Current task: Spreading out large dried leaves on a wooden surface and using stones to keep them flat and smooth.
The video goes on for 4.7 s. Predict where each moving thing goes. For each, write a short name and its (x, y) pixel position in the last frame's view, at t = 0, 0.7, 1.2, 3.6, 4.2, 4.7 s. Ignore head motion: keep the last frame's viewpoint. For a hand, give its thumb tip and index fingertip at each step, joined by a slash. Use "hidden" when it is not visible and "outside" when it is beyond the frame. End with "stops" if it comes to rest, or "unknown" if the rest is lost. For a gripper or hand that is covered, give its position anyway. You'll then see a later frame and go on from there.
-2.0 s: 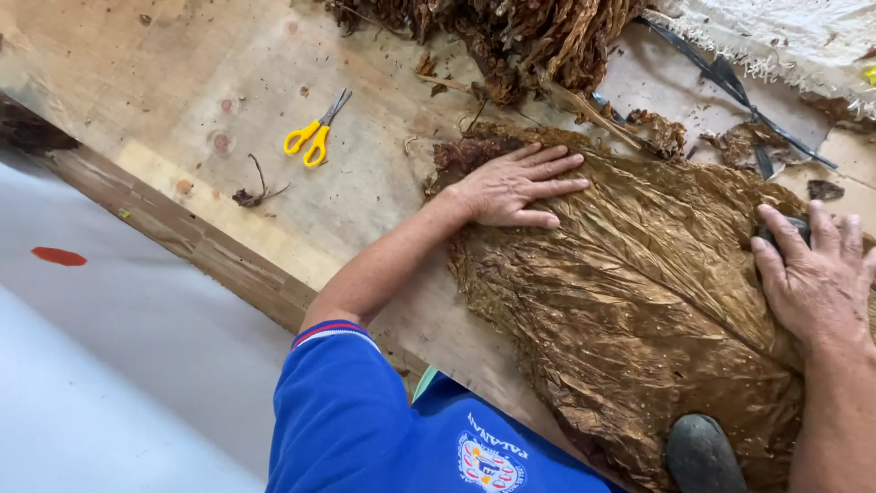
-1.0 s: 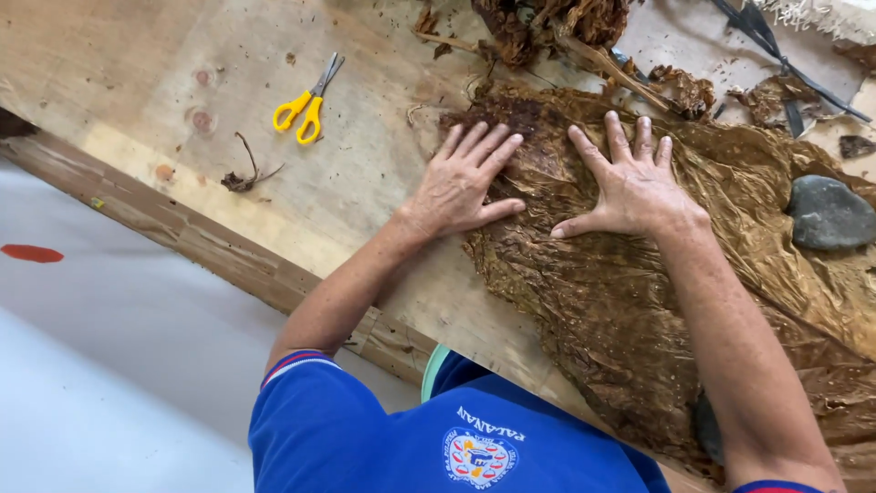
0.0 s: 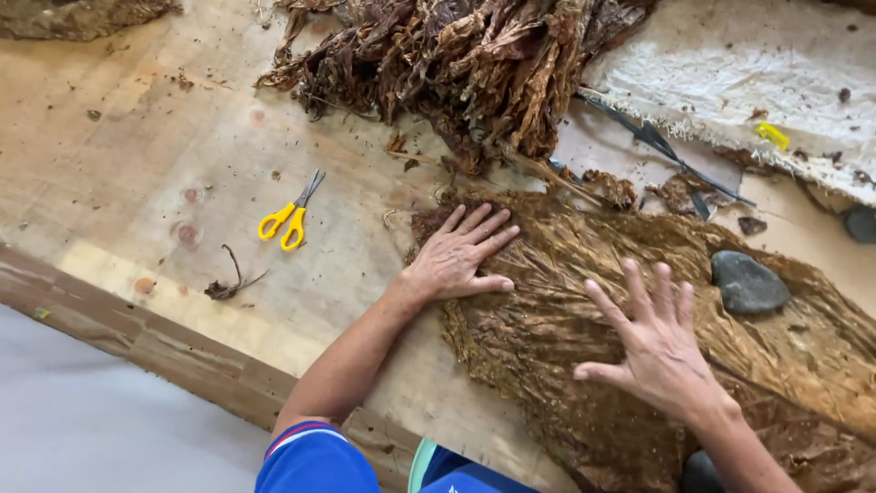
large golden-brown dried leaf: hidden outside outside (860, 186) (827, 220) (825, 227)
dark brown crumpled leaf: hidden hidden hidden (275, 0) outside hidden
left hand: (510, 288)/(519, 225) (425, 1)/(427, 7) outside (247, 71)/(293, 80) outside (454, 81)/(437, 20)
right hand: (577, 378)/(593, 282) (566, 379)/(591, 289) (565, 376)/(595, 288) (726, 261)/(691, 271) outside outside

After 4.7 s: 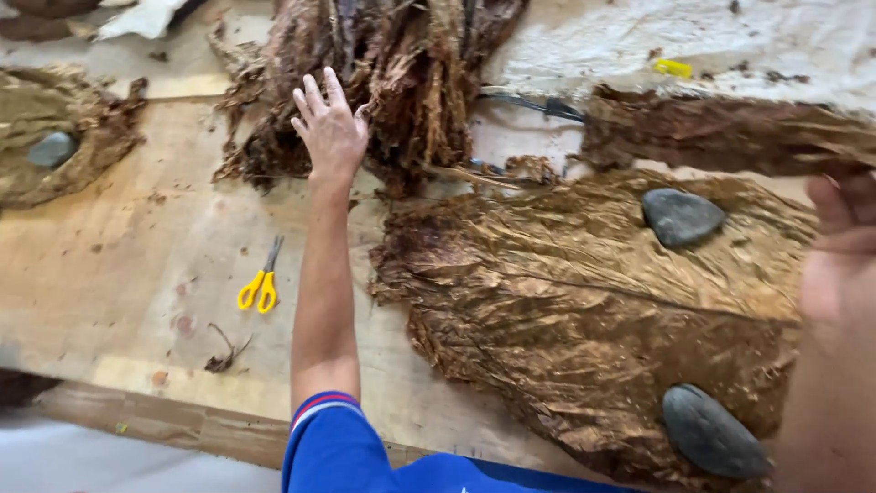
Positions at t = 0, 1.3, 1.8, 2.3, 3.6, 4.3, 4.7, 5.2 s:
large golden-brown dried leaf: (732, 133) (613, 294) (631, 273) (622, 281) (593, 292) (580, 291) (590, 295) (634, 298)
left hand: (360, 116)/(324, 71) (625, 313)/(624, 280) (615, 262)/(605, 237) (590, 269)/(593, 260) (568, 223)/(560, 219) (548, 191)/(534, 180) (539, 235)/(523, 219) (580, 217)/(567, 204)
right hand: outside (654, 309)/(656, 305) (657, 299)/(654, 294) (683, 297)/(661, 278) (706, 323)/(717, 300) (686, 343)/(668, 351) (727, 352)/(721, 348) (784, 366)/(770, 340)

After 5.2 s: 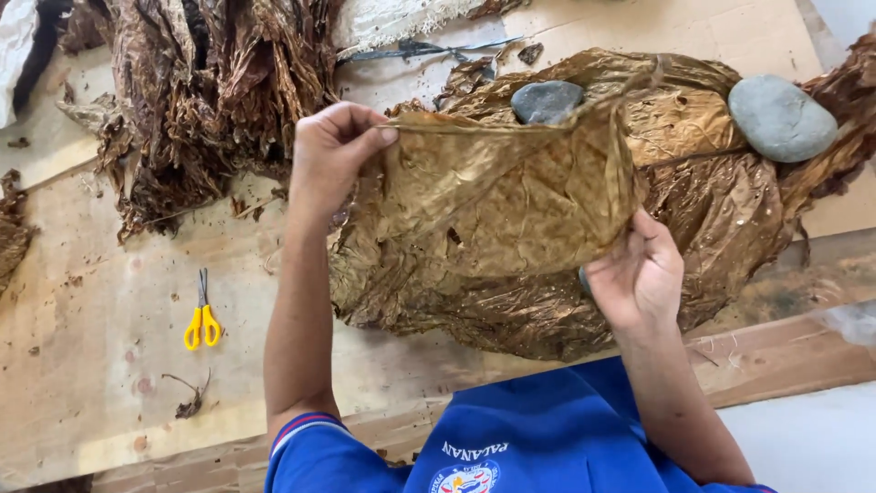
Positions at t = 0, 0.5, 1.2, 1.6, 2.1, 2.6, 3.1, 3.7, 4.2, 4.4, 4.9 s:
large golden-brown dried leaf: (493, 199) (461, 227) (502, 217) (616, 171) (620, 167) (626, 159) (637, 152) (606, 184) (569, 160) (563, 157) (547, 164)
large light gray oval stone: (782, 118) (782, 118) (782, 118) (782, 118) (782, 118) (782, 118) (782, 118) (782, 118) (782, 118) (782, 118) (815, 148)
left hand: (411, 143)/(399, 136) (342, 186)/(331, 155) (437, 99)/(437, 96) (645, 63)/(620, 91) (637, 38)/(629, 44) (679, 66)/(675, 69) (677, 35)/(657, 33) (754, 131)/(711, 86) (720, 202)/(724, 77) (725, 200)/(722, 76) (727, 202)/(725, 73)
right hand: (639, 207)/(623, 189) (602, 211)/(597, 193) (656, 208)/(650, 208) (800, 172)/(789, 179) (781, 185)/(769, 198) (759, 189)/(775, 188) (802, 150)/(802, 160) (828, 139)/(822, 154) (844, 157)/(836, 139) (787, 170)/(855, 123) (780, 154)/(838, 126)

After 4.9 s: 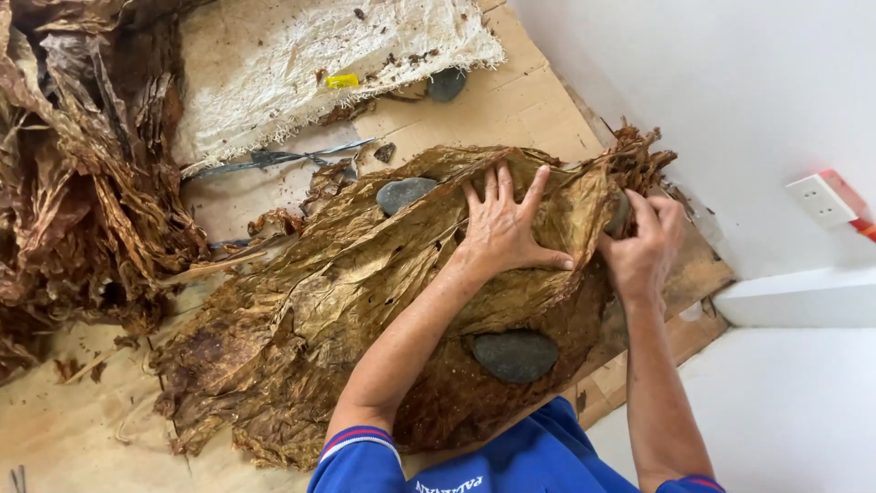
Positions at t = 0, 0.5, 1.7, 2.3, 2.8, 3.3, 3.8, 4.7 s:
large golden-brown dried leaf: (424, 260) (427, 268) (437, 266) (455, 272) (454, 256) (459, 256) (455, 259) (451, 257)
large light gray oval stone: (619, 212) (682, 214) (572, 203) stops
left hand: (573, 272)/(543, 169) (577, 281)/(549, 176) (572, 281)/(532, 185) (511, 212)/(499, 167) (468, 150)/(457, 156) (467, 145)/(451, 163) (475, 147)/(441, 159) (409, 162)/(391, 163)
right hand: (599, 219)/(627, 197) (664, 239)/(730, 216) (652, 219)/(651, 230) (587, 268)/(593, 277) (612, 272)/(609, 273) (615, 278)/(606, 294) (601, 277)/(575, 274) (496, 368)/(493, 378)

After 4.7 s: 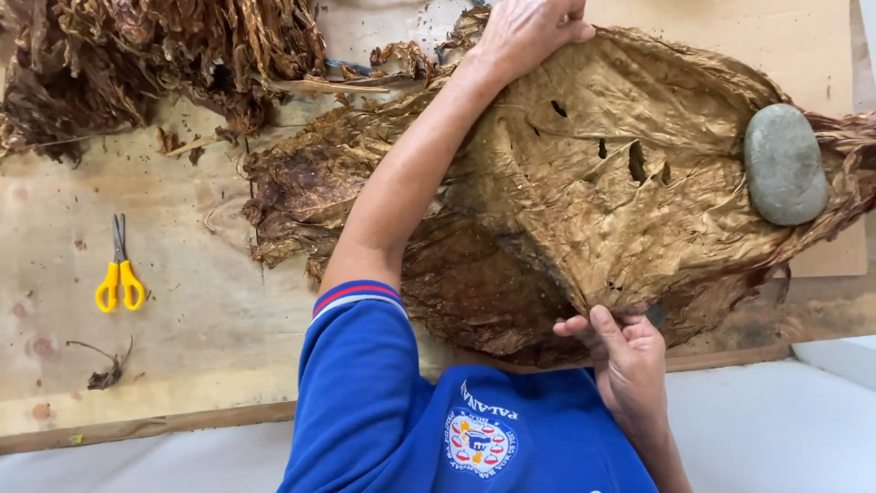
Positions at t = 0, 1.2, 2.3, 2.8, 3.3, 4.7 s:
large golden-brown dried leaf: (595, 171) (575, 179) (573, 188) (568, 191) (581, 183) (571, 183)
left hand: (591, 32)/(568, 26) (448, 69)/(439, 84) (360, 90)/(369, 102) (356, 103)/(347, 116) (399, 300)/(431, 306) (488, 283)/(490, 311)
right hand: (596, 310)/(585, 317) (517, 275)/(516, 279) (501, 315)/(487, 318) (505, 323)/(498, 327) (511, 303)/(483, 293) (554, 269)/(541, 260)

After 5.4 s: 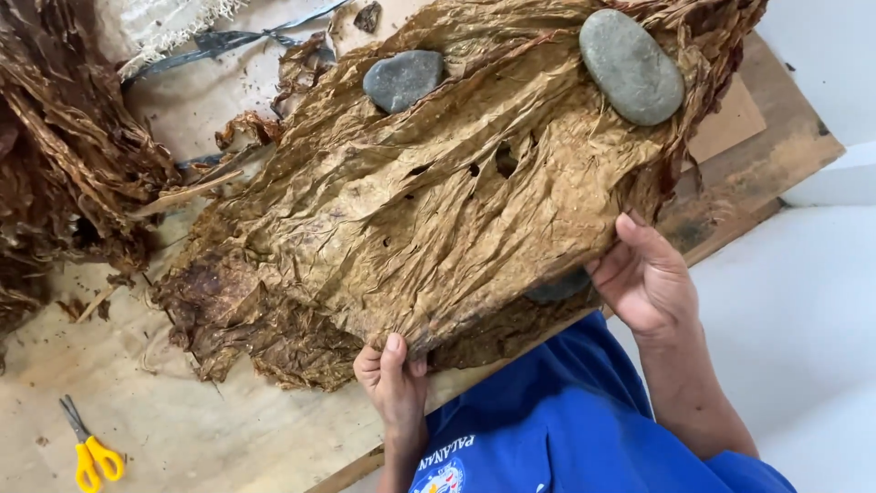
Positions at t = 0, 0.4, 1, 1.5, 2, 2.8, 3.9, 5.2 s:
large golden-brown dried leaf: (458, 192) (470, 194) (469, 199) (470, 200) (469, 203) (459, 199) (472, 204) (464, 199)
dark gray oblong stone: (558, 286) (558, 286) (558, 286) (558, 286) (558, 286) (547, 271) (464, 306) (497, 260)
left hand: (397, 337)/(410, 369) (422, 338)/(399, 380) (420, 338)/(419, 381) (422, 346)/(395, 385) (581, 356)/(591, 330) (584, 299)/(598, 275) (487, 323)/(449, 257) (509, 302)/(518, 226)
right hand: (620, 226)/(615, 211) (625, 257)/(638, 258) (681, 226)/(693, 233) (629, 254)/(633, 245) (605, 259)/(627, 224) (609, 256)/(626, 219) (578, 298)/(597, 292) (527, 321)/(540, 311)

